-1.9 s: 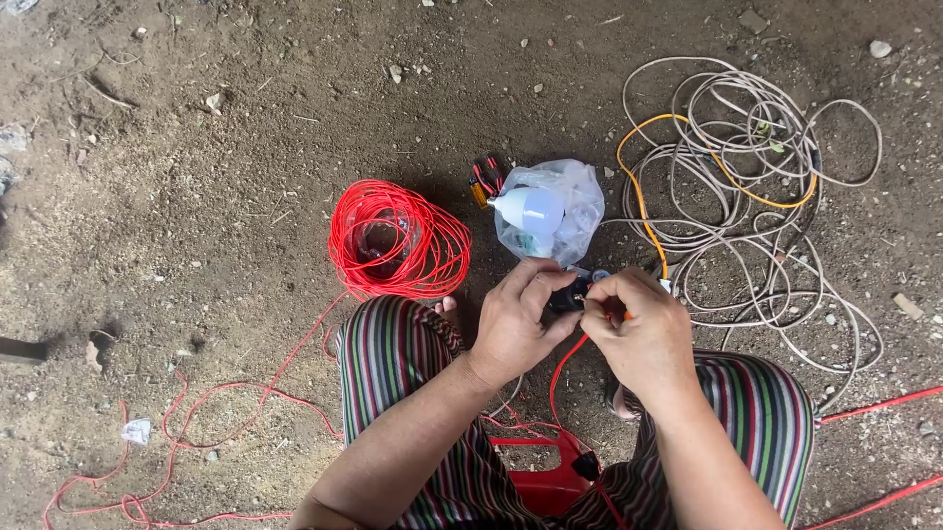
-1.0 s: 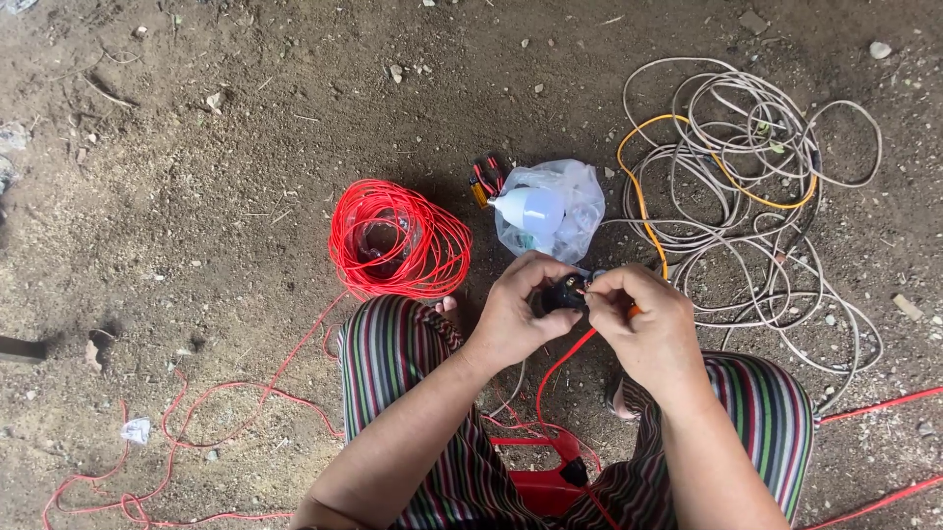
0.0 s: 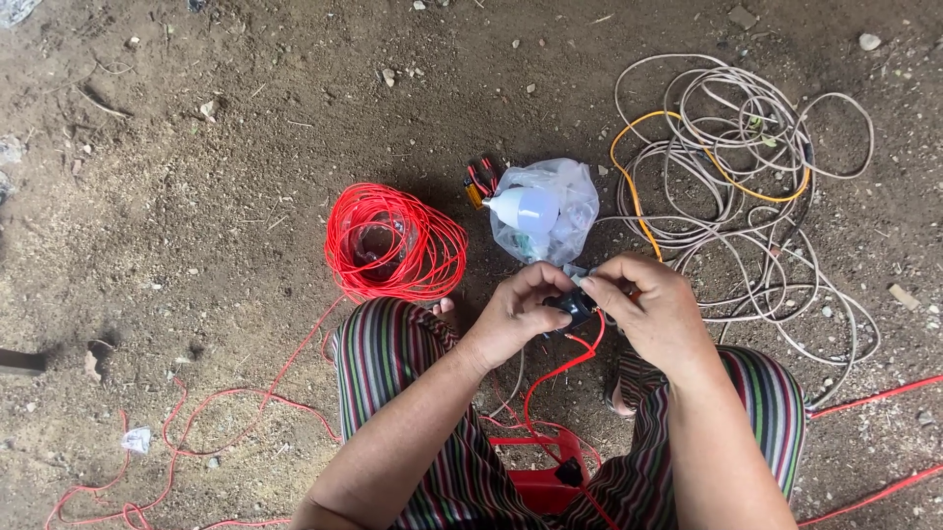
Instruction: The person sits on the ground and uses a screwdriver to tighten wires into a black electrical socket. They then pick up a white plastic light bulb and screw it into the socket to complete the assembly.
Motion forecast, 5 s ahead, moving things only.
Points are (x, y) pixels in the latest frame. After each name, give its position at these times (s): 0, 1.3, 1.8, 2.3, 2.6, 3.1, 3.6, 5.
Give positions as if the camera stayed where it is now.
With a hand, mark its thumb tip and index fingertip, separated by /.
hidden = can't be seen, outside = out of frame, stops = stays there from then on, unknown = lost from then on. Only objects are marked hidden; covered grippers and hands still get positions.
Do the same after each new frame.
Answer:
black lamp socket: (572, 305) (574, 302) (573, 303) (557, 281) (555, 273) (549, 273) (550, 276) (554, 283)
orange and black screwdriver: (635, 293) (638, 295) (637, 295) (643, 310) (628, 314) (619, 308) hidden hidden
red twin electrical wire: (588, 353) (589, 350) (588, 350) (573, 328) (567, 328) (574, 325) (573, 326) (572, 340)
left hand: (570, 321)/(570, 287) (572, 315)/(569, 287) (570, 315)/(568, 286) (549, 291)/(548, 265) (550, 287)/(550, 247) (563, 294)/(550, 251) (564, 295)/(551, 253) (569, 301)/(557, 264)
right hand: (591, 279)/(588, 288) (593, 279)/(587, 281) (596, 283)/(592, 265) (594, 298)/(584, 286) (574, 304)/(568, 298) (587, 282)/(591, 280) (583, 277)/(576, 274) (595, 283)/(583, 286)

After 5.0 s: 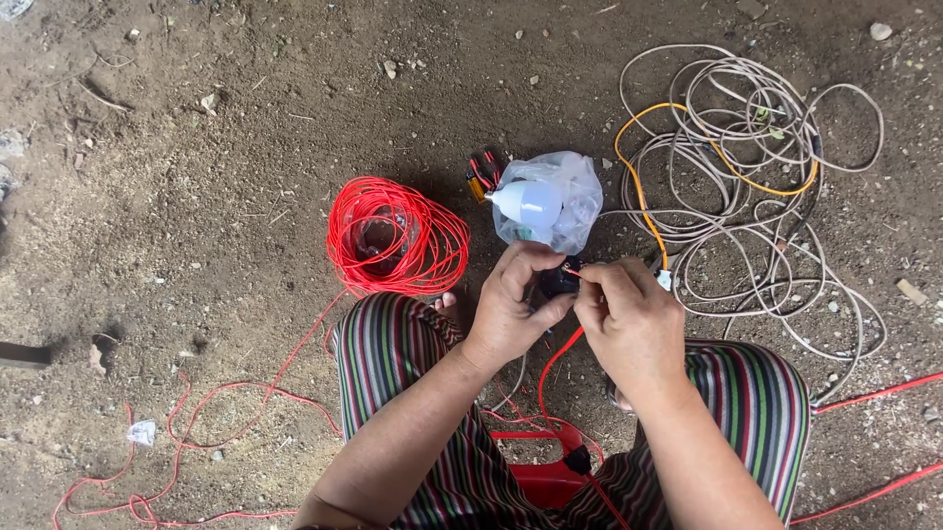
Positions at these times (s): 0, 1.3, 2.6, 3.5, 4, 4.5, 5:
black lamp socket: (557, 278) (555, 282) (554, 285) (555, 273) (555, 277) (546, 266) (535, 274)
orange and black screwdriver: hidden hidden hidden (607, 308) (601, 313) (594, 319) (587, 325)
red twin electrical wire: (575, 336) (571, 336) (566, 338) (564, 334) (571, 328) (558, 333) (540, 339)
left hand: (572, 296)/(560, 258) (570, 301)/(561, 265) (573, 301)/(558, 269) (569, 293)/(547, 256) (568, 296)/(551, 262) (552, 284)/(541, 249) (520, 281)/(532, 250)
right hand: (598, 278)/(586, 282) (597, 274)/(586, 280) (590, 280)/(583, 288) (580, 283)/(585, 271) (591, 271)/(587, 276) (570, 279)/(561, 276) (560, 289)/(557, 274)

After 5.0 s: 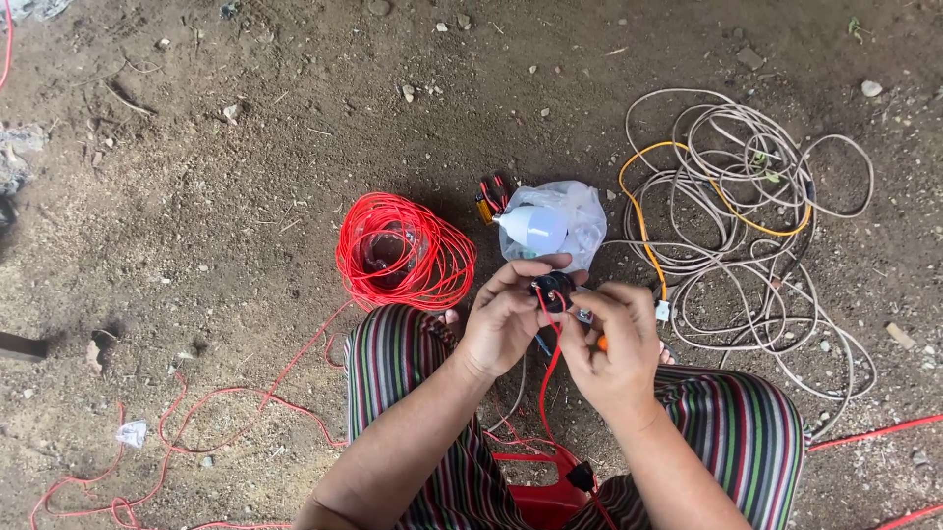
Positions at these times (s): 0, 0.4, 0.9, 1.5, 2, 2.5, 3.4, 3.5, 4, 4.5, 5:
orange and black screwdriver: (601, 342) (618, 338) (608, 349) (597, 361) (607, 329) (602, 333) (602, 333) (605, 332) (620, 327) (631, 330) hidden
red twin electrical wire: (556, 353) (548, 351) (559, 359) (569, 335) (563, 342) (561, 348) (561, 347) (559, 350) (569, 334) (586, 338) (582, 341)
left hand: (539, 298)/(551, 269) (539, 303)/(566, 274) (547, 297)/(554, 267) (558, 304)/(560, 287) (556, 294)/(554, 291) (552, 294)/(549, 298) (548, 293)/(543, 302) (549, 294)/(542, 307) (549, 291)/(551, 243) (575, 309)/(573, 265) (577, 310)/(569, 268)
right hand: (576, 307)/(576, 292) (586, 307)/(588, 299) (569, 310)/(575, 314) (579, 307)/(580, 315) (573, 302)/(578, 306) (574, 305)/(579, 308) (571, 305)/(577, 311) (570, 308)/(573, 314) (580, 305)/(579, 304) (595, 296)/(595, 295) (582, 296)/(581, 295)

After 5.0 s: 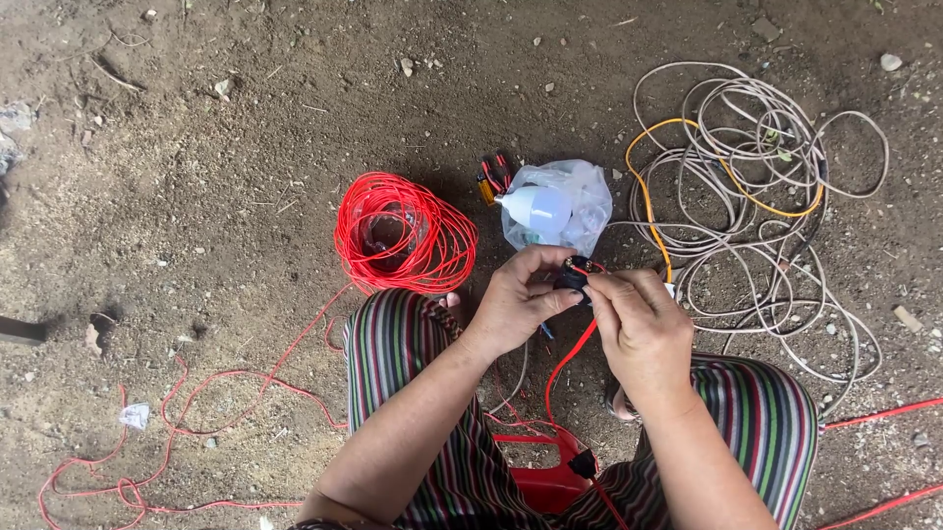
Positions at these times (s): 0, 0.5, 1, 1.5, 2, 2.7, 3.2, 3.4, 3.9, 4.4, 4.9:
black lamp socket: (575, 275) (575, 277) (574, 283) (569, 282) (567, 285) (566, 286) (564, 277) (566, 275) (568, 285) (566, 292) (568, 294)
orange and black screwdriver: hidden hidden hidden hidden hidden hidden hidden (628, 312) (717, 335) (705, 322) (705, 323)
red twin electrical wire: (589, 330) (586, 338) (581, 349) (579, 339) (578, 340) (576, 344) (584, 329) (581, 329) (592, 325) stops
left hand: (584, 297)/(576, 252) (583, 300)/(574, 256) (581, 304)/(570, 263) (578, 300)/(568, 262) (579, 301)/(572, 257) (579, 303)/(573, 260) (576, 298)/(574, 255) (569, 283)/(571, 251) (573, 298)/(582, 273) stops
right hand: (591, 283)/(589, 282) (597, 284)/(593, 286) (603, 290)/(591, 296) (600, 285)/(589, 291) (603, 287)/(592, 290) (598, 291)/(590, 296) (591, 281)/(585, 277) (589, 288)/(597, 274) (799, 299)/(823, 305) (902, 332)/(826, 367) (901, 333)/(823, 367)

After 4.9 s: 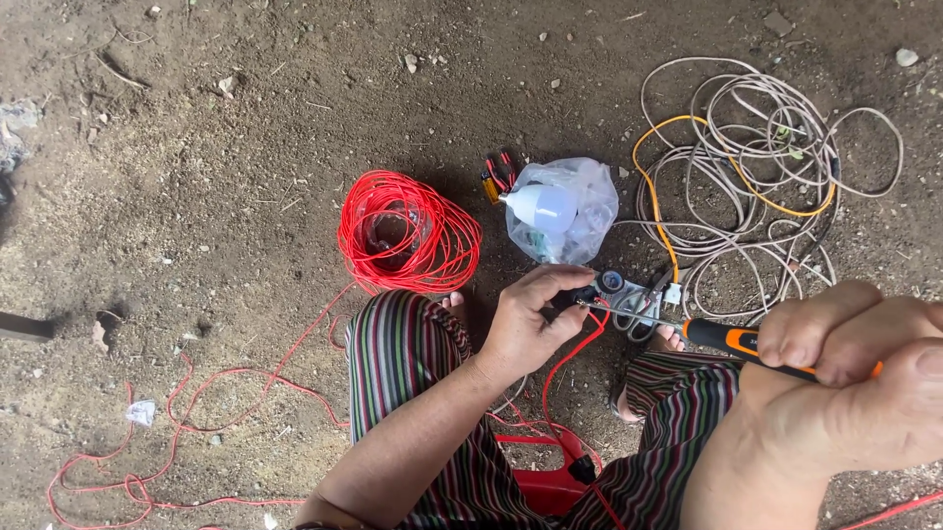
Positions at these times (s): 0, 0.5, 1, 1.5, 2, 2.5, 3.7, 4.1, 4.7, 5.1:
black lamp socket: (573, 299) (570, 300) (557, 290) (559, 289) (558, 287) (556, 287) (512, 265) (504, 276) (489, 279) (490, 284)
orange and black screwdriver: (716, 336) (709, 336) (692, 329) (693, 334) (698, 315) (687, 314) (703, 295) (680, 288) (655, 297) (657, 314)
red twin electrical wire: (598, 331) (598, 331) (585, 321) (586, 320) (581, 320) (579, 319) (547, 311) (529, 319) (507, 325) (510, 327)
left hand: (584, 305)/(591, 279) (584, 307)/(591, 278) (568, 298)/(573, 269) (570, 296)/(575, 267) (566, 299)/(571, 267) (563, 298)/(568, 266) (519, 279)/(527, 253) (500, 265)/(513, 259) (472, 241)/(496, 259) (480, 249)/(502, 266)
right hand: (928, 355)/(840, 383) (906, 356)/(826, 389) (755, 364)/(747, 310) (699, 375)/(726, 353) (729, 318)/(755, 312) (704, 335)/(721, 291) (758, 336)/(782, 291) (729, 326)/(770, 271) (714, 329)/(719, 289) (707, 356)/(716, 308)

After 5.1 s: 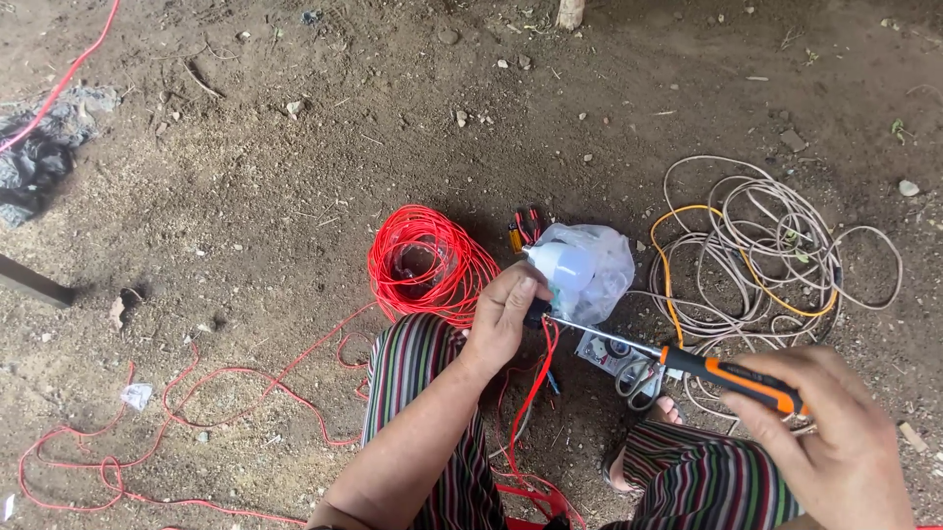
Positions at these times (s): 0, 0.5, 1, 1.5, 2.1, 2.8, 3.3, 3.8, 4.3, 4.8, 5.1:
black lamp socket: (536, 314) (509, 309) (492, 304) (513, 320) (549, 328) (552, 341) (555, 324) stops
orange and black screwdriver: (685, 362) (624, 418) (579, 447) (574, 380) (598, 378) (608, 382) (612, 352) (656, 406) (655, 403) stops
red twin electrical wire: (550, 355) (515, 371) (505, 373) (518, 405) (553, 395) (557, 397) (567, 376) stops
left hand: (534, 281)/(548, 300) (521, 296)/(525, 279) (509, 297)/(510, 277) (534, 324)/(533, 299) (566, 309)/(570, 310) (576, 324)/(584, 326) (562, 291)/(573, 302) (569, 297)/(561, 306) (572, 304)/(565, 309) stops
right hand: (728, 405)/(740, 364) (661, 477)/(661, 454) (599, 504)/(599, 456) (523, 389)/(522, 374) (549, 371)/(550, 357) (553, 370)/(559, 368) (573, 355)/(581, 336) (667, 443)/(679, 413) (672, 431)/(678, 406) (679, 424)/(681, 408) (675, 418)/(674, 408)

